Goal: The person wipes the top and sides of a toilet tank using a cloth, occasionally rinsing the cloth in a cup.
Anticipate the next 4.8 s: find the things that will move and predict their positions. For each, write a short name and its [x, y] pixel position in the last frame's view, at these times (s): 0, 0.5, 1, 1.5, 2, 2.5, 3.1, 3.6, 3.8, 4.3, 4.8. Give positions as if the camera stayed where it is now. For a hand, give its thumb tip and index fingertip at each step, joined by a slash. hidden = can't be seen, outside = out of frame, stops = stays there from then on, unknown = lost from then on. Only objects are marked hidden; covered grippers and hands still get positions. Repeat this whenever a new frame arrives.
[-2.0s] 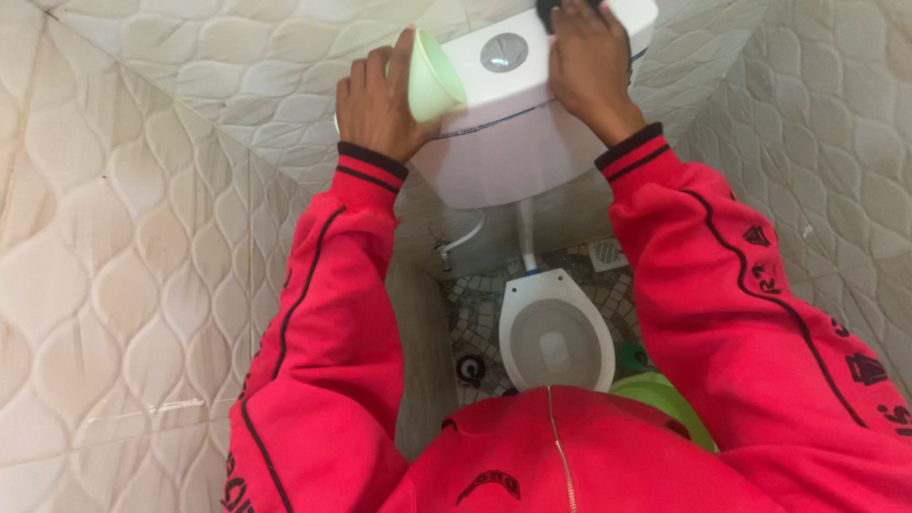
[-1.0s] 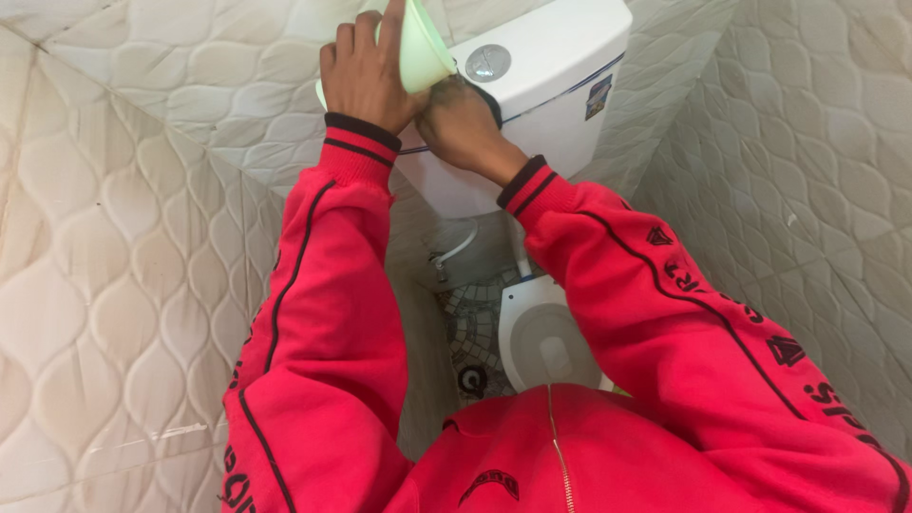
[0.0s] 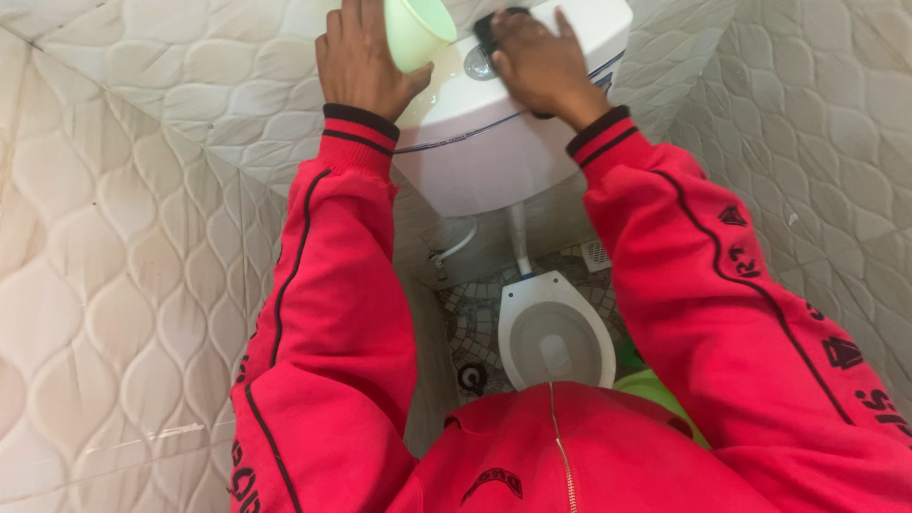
light green plastic cup: [415, 31] [427, 37] [432, 35] [399, 28] [370, 34] [353, 36] [365, 36] [363, 40] [363, 41] [350, 35] [322, 41]
black cloth: [499, 31] [525, 20] [507, 98] [432, 98] [528, 24] [529, 23] [442, 90] [529, 42] [566, 21] [494, 43] [452, 118]
left hand: [423, 67]/outside [420, 71]/outside [422, 60]/outside [419, 61]/outside [412, 56]/[321, 0] [403, 58]/[320, 25] [416, 62]/[341, 35] [414, 63]/[340, 38] [412, 64]/[345, 39] [399, 61]/[337, 40] [375, 59]/[304, 40]
right hand: [499, 56]/[499, 17] [511, 45]/[535, 7] [407, 109]/[436, 56] [409, 126]/[406, 110] [536, 42]/[533, 17] [540, 33]/[537, 22] [440, 120]/[438, 85] [539, 70]/[525, 42] [573, 26]/[565, 16] [475, 64]/[476, 32] [385, 119]/[385, 95]

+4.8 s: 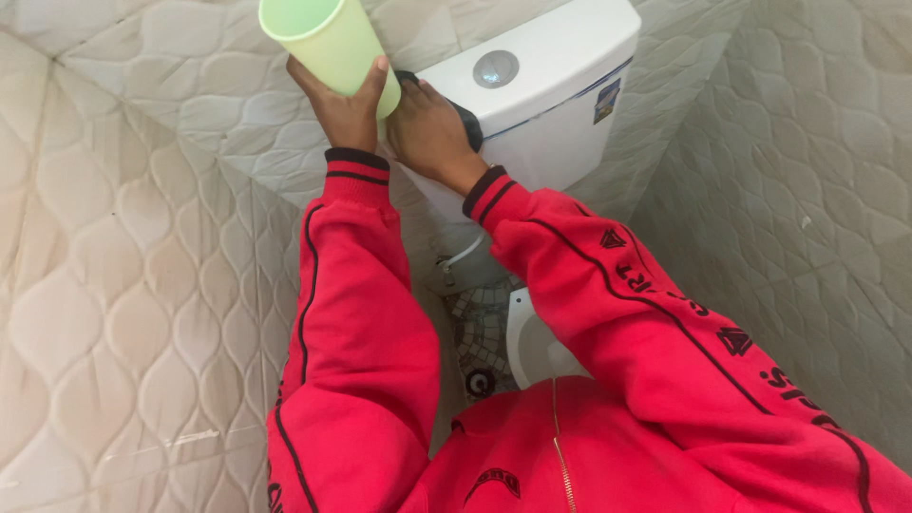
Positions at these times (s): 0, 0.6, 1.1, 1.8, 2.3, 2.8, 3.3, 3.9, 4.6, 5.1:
light green plastic cup: [329, 44] [362, 46] [381, 42] [405, 40] stops
black cloth: [459, 120] [472, 144] [475, 117] [591, 49] [623, 82] [595, 157] [549, 149] [548, 164] [586, 163] [536, 184]
left hand: [382, 62]/[312, 43] [408, 63]/[338, 33] [427, 66]/[361, 37] [442, 75]/[328, 55] [520, 104]/[491, 36] [539, 120]/[517, 39] [526, 133]/[521, 50] [508, 132]/[522, 50] [507, 133]/[523, 50] [529, 140]/[520, 50]
right hand: [392, 122]/[392, 97] [417, 167]/[395, 153] [480, 144]/[457, 127] [610, 74]/[585, 53] [645, 50]/[637, 22] [608, 138]/[612, 121] [551, 151]/[571, 136] [545, 170]/[551, 157] [587, 164]/[600, 146] [534, 189]/[543, 180]

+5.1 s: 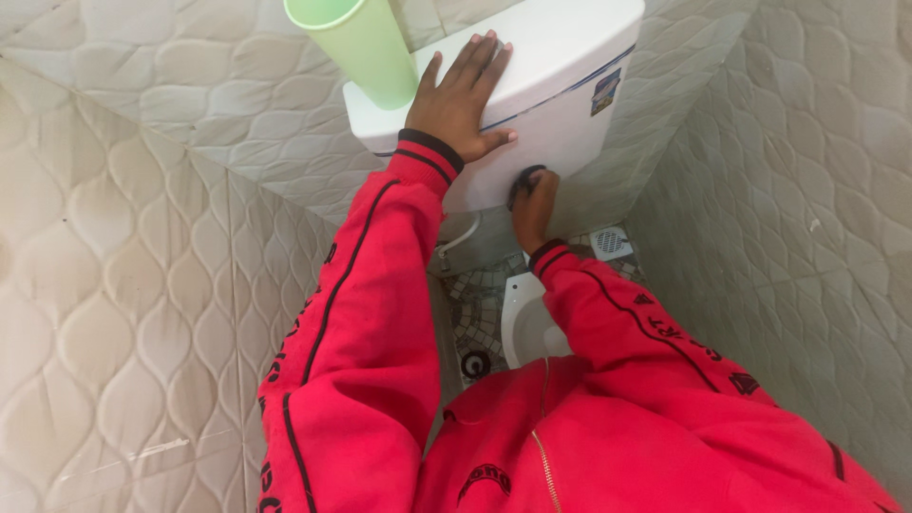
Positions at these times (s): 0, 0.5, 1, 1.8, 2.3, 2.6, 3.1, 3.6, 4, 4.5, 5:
light green plastic cup: [356, 43] [356, 43] [356, 43] [356, 43] [356, 43] [356, 43] [356, 43] [356, 43] [304, 84] [327, 64] [344, 66]
black cloth: [524, 182] [485, 200] [575, 157] [577, 167] [514, 200] [479, 203] [476, 200] [473, 198] [500, 173] [529, 116] [510, 110]
left hand: [513, 141]/[505, 43] [520, 137]/[505, 43] [521, 130]/[504, 41] [514, 117]/[486, 56] [514, 124]/[488, 62] [512, 124]/[494, 64] [485, 126]/[477, 75] [391, 109]/[391, 96] [376, 83]/[280, 54] [397, 71]/[323, 42] [393, 85]/[320, 27]
right hand: [523, 187]/[532, 179] [490, 202]/[491, 195] [577, 163]/[580, 151] [586, 143]/[604, 134] [535, 184]/[532, 181] [482, 195]/[478, 195] [409, 216]/[412, 210] [489, 189]/[488, 183] [505, 161]/[512, 157] [508, 125]/[543, 110] [489, 128]/[521, 97]

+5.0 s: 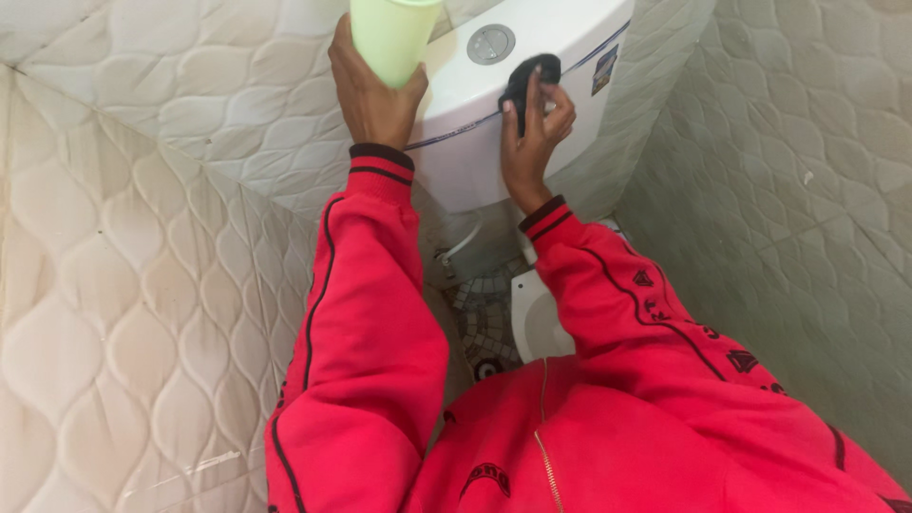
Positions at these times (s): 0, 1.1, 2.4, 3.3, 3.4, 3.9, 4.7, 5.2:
light green plastic cup: [392, 37] [440, 6] [409, 19] [421, 14] [417, 15] [406, 21] [425, 9] outside
black cloth: [527, 84] [532, 38] [470, 105] [460, 82] [437, 67] [413, 83] [534, 46] [558, 1]
left hand: [417, 67]/[350, 14] [412, 48]/outside [387, 66]/outside [392, 60]/outside [387, 61]/outside [379, 60]/outside [394, 62]/outside [435, 56]/outside
right hand: [508, 104]/[537, 70] [514, 21]/outside [442, 64]/[460, 18] [428, 70]/[447, 45] [401, 93]/[421, 57] [383, 120]/[395, 70] [507, 28]/outside [529, 9]/outside

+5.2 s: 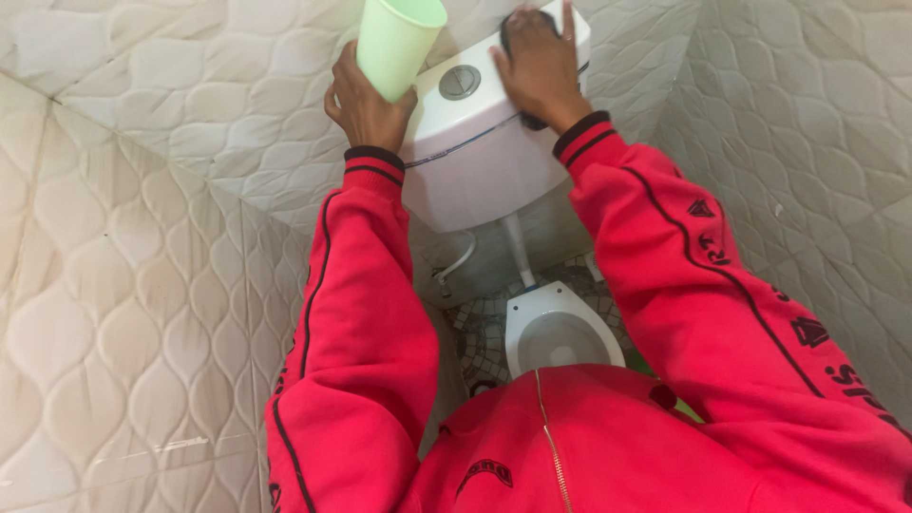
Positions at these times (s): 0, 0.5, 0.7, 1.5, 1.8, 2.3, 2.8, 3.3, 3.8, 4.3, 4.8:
light green plastic cup: [396, 43] [370, 46] [361, 51] [370, 55] [373, 54] [388, 63] [398, 66] [399, 67] [402, 69] [409, 68] [418, 67]
black cloth: [522, 43] [432, 81] [418, 93] [499, 45] [517, 26] [548, 70] [502, 61] [478, 88] [528, 86] [533, 96] [544, 114]
left hand: [411, 92]/[357, 42] [411, 90]/[351, 57] [399, 97]/[341, 64] [419, 93]/[369, 76] [422, 97]/[375, 78] [424, 104]/[381, 74] [429, 101]/[386, 71] [428, 103]/[386, 75] [427, 105]/[386, 74] [430, 101]/[388, 68] [435, 101]/[395, 67]
right hand: [495, 49]/[512, 21] [409, 113]/[425, 76] [410, 132]/[407, 96] [502, 66]/[490, 32] [527, 39]/[514, 17] [549, 25]/[552, 27] [488, 89]/[484, 55] [476, 129]/[474, 92] [511, 109]/[539, 68] [531, 100]/[570, 68] [556, 113]/[587, 93]

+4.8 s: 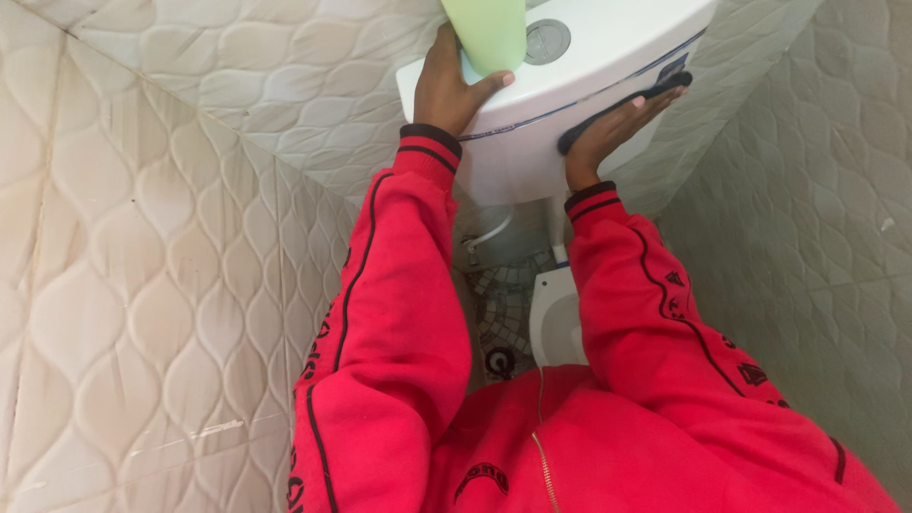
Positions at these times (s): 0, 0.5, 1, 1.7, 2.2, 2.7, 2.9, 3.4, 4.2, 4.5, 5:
light green plastic cup: [489, 30] [495, 43] [502, 58] [502, 58] [502, 58] [502, 58] [502, 58] [502, 58] hidden hidden hidden
black cloth: [621, 105] [596, 143] [545, 168] [473, 170] [462, 179] [490, 217] [511, 231] [552, 241] [590, 279] [590, 286] [602, 303]
left hand: [510, 78]/[468, 29] [512, 75]/[454, 15] [481, 88]/[381, 43] [407, 153]/[331, 142] [410, 184]/[367, 171] [450, 190]/[461, 193] [480, 213]/[476, 200] [530, 246]/[535, 232] [536, 290]/[553, 273] [545, 292]/[562, 276] [554, 293]/[569, 278]
right hand: [638, 107]/[677, 87] [629, 127]/[636, 128] [570, 162]/[555, 167] [493, 167]/[472, 162] [466, 150]/[447, 144] [488, 198]/[470, 201] [511, 214]/[493, 218] [580, 222]/[543, 214] [579, 262]/[570, 247] [582, 259]/[571, 258] [593, 255]/[593, 276]

